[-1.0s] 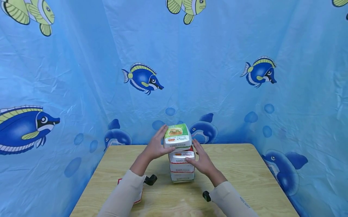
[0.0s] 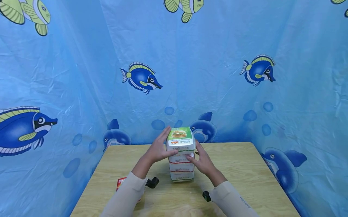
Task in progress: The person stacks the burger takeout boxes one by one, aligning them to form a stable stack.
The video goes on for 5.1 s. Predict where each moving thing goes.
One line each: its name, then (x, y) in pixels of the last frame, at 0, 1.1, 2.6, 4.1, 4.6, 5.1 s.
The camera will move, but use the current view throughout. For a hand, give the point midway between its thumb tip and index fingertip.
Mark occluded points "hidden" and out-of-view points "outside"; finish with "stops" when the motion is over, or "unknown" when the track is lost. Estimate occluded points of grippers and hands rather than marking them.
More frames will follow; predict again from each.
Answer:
left hand: (177, 139) (177, 140) (174, 143) stops

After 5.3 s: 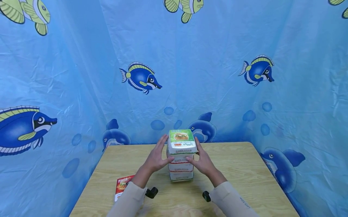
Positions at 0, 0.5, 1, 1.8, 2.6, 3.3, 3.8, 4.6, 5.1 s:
red-topped burger box: (126, 188) (126, 188) (126, 188) (126, 188) (130, 188) (130, 188) (134, 183) (138, 181) (142, 160)
left hand: (174, 146) (174, 147) (173, 148) (140, 164) (125, 186) (133, 189) (135, 182) (138, 182) (140, 160)
right hand: (193, 146) (195, 147) (195, 147) (194, 147) (194, 147) (195, 142) (196, 140) (192, 138) (192, 139)

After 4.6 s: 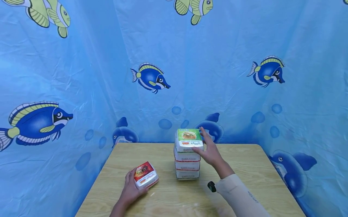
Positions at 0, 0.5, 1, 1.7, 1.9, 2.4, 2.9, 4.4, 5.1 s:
red-topped burger box: (145, 176) (150, 156) (149, 169) (146, 154) (150, 141) (166, 127) (165, 126) (177, 122) (179, 124)
left hand: (145, 179) (148, 157) (148, 164) (146, 154) (148, 142) (163, 127) (163, 126) (173, 121) (175, 123)

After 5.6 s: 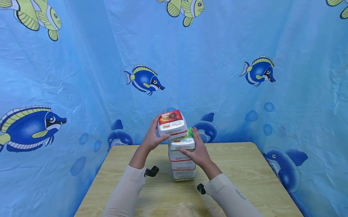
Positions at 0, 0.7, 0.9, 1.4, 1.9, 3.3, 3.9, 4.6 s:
red-topped burger box: (172, 125) (182, 127) (182, 127) (182, 128) (184, 129) (188, 130) (187, 130) (184, 127)
left hand: (168, 124) (178, 125) (178, 126) (179, 126) (179, 126) (178, 136) (178, 149) (180, 149)
right hand: (189, 138) (192, 138) (193, 137) (194, 137) (196, 136) (201, 135) (199, 136) (198, 137)

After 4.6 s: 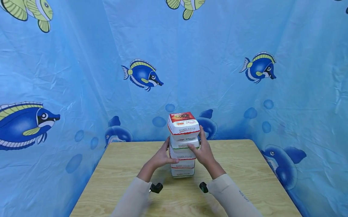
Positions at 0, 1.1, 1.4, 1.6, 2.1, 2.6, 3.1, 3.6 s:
left hand: (179, 147) (181, 150) (180, 149) (180, 149) (180, 148) (178, 147) (179, 137) (179, 136)

